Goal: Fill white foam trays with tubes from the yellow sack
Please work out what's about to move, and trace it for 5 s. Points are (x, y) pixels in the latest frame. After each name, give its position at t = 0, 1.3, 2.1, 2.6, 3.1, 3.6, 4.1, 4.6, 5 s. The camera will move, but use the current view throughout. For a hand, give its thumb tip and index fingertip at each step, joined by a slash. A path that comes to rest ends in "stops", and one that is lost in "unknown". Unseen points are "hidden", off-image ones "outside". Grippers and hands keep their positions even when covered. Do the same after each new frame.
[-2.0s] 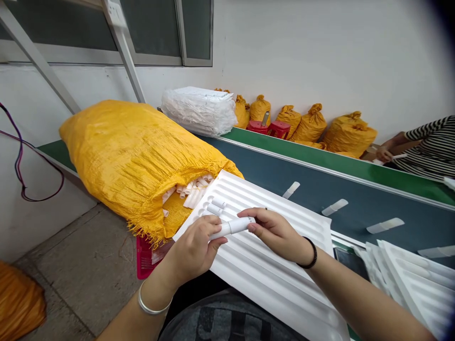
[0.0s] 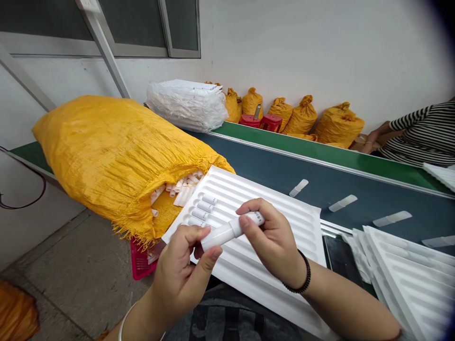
white plastic tube: (217, 237) (224, 236) (281, 170) (299, 183) stops
white tube cap: (247, 223) (249, 222) (275, 174) (292, 190) stops
white plastic tube: hidden hidden hidden hidden (162, 208) (187, 219) (205, 239) (218, 235) (213, 229)
white tube cap: (208, 199) (208, 199) (208, 199) (208, 199) (215, 193) (232, 221) (239, 227) stops
left hand: (210, 251)/(207, 234) (212, 251)/(211, 233) (163, 208)/(165, 205) (171, 203)/(169, 198) (164, 202)/(171, 200) (195, 219)/(185, 209) (211, 243)/(208, 232) (217, 247)/(220, 234) (210, 225)/(207, 231)
right hand: (241, 218)/(239, 218) (248, 224)/(233, 216) (272, 180)/(273, 177) (253, 188)/(247, 190) (220, 200)/(218, 193) (242, 227)/(237, 212) (250, 231)/(242, 218) (245, 216)/(245, 224) (244, 223)/(235, 217)

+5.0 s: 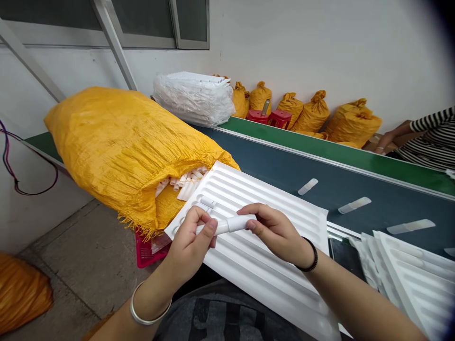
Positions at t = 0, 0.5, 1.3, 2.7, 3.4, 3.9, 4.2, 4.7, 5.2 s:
white plastic tube: hidden (222, 200) (292, 175) stops
white tube cap: (241, 223) (242, 200) (284, 183) stops
white plastic tube: hidden hidden (176, 192) (209, 221) (211, 215) (298, 172) stops
white tube cap: (208, 202) (208, 202) (208, 202) (234, 215) (226, 209) (259, 171) stops
white tube cap: (201, 209) (201, 209) (201, 209) (201, 209) (201, 209) (201, 209) (201, 209) (194, 215) (208, 191)
left hand: (213, 221)/(209, 227) (202, 209)/(200, 203) (174, 201)/(177, 193) (213, 231)/(220, 209) (215, 215)/(209, 194) (182, 195)/(190, 193) (179, 186)/(183, 181) (183, 192)/(184, 181) (175, 186)/(171, 183)
right hand: (248, 221)/(239, 214) (246, 202)/(244, 195) (228, 197)/(226, 200) (240, 206)/(232, 209) (232, 211)/(230, 204) unknown

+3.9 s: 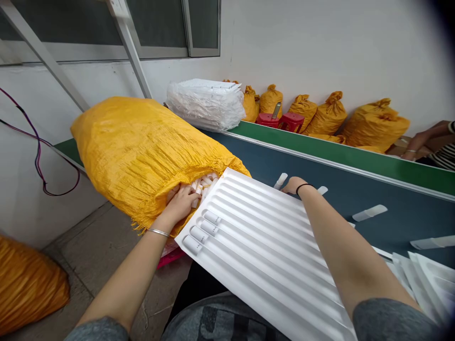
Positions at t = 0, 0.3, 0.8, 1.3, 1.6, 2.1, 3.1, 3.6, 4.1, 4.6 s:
white plastic tube: hidden (188, 189) (187, 199) (187, 199) (207, 215) (214, 231) (220, 233) (290, 168) (295, 178) (295, 178)
white tube cap: (211, 217) (211, 217) (202, 226) (217, 203) (227, 213) (241, 224) (247, 229) (283, 175) (286, 180) (291, 187)
white tube cap: (208, 226) (208, 226) (208, 226) (208, 226) (208, 226) (208, 226) (208, 226) (208, 226) (208, 226) (222, 216)
left hand: (193, 202)/(200, 200) (190, 193)/(194, 187) (195, 200)/(196, 189) (187, 195)/(183, 191) (207, 211)/(203, 212) (220, 236)/(222, 220) (230, 233)/(226, 229) (184, 195)/(182, 190) (189, 204)/(188, 197) (196, 218)/(191, 207)

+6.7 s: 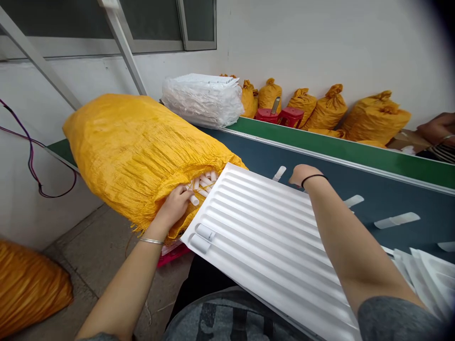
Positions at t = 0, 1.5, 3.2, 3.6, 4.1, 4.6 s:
white plastic tube: (191, 196) (198, 244) (286, 175) stops
white tube cap: (205, 232) (228, 227) (280, 182) stops
white plastic tube: hidden hidden (186, 196) (183, 204) (196, 228) (206, 229)
white tube cap: (200, 243) (200, 243) (200, 243) (207, 221) (223, 220) (226, 223)
left hand: (190, 200)/(195, 196) (212, 240)/(209, 229) (187, 200)/(191, 202) (184, 208)/(185, 198) (201, 235)/(200, 206) (208, 236)/(210, 220)
right hand: (288, 175)/(292, 184) (234, 218)/(233, 220) (209, 233)/(215, 233) (212, 230)/(211, 222) (233, 225)/(223, 212) (232, 223)/(226, 215)

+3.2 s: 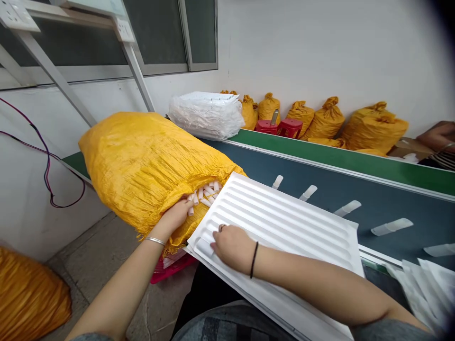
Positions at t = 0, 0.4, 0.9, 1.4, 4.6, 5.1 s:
white plastic tube: (191, 205) (190, 212) (206, 232) (214, 233) hidden hidden
white tube cap: (205, 247) (211, 229) (227, 227) (230, 229) hidden hidden
white grooved tray: (277, 246) (277, 246) (277, 246) (277, 246) outside outside
left hand: (192, 209)/(195, 211) (189, 216)/(190, 207) (206, 242)/(206, 214) (213, 243)/(215, 227) unknown
right hand: (213, 241)/(219, 241) (216, 237)/(215, 230) (236, 232)/(227, 219) (235, 230)/(229, 223) outside outside

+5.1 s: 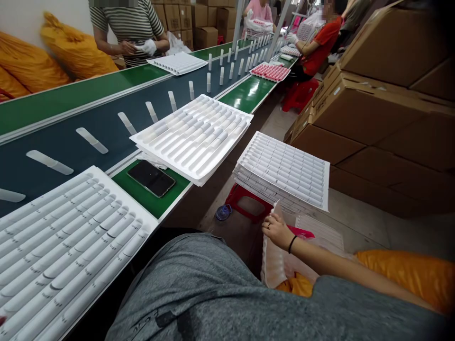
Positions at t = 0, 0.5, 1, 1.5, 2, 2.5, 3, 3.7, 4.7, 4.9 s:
white tube cap: hidden hidden hidden (106, 273) (106, 273) (106, 273) (106, 273) (106, 273) (60, 275) outside
right hand: (267, 229)/(264, 233) (244, 227)/(249, 232) (139, 242)/(134, 254) (59, 256)/(57, 247) outside outside outside outside (68, 279)/(51, 280) (2, 299)/outside

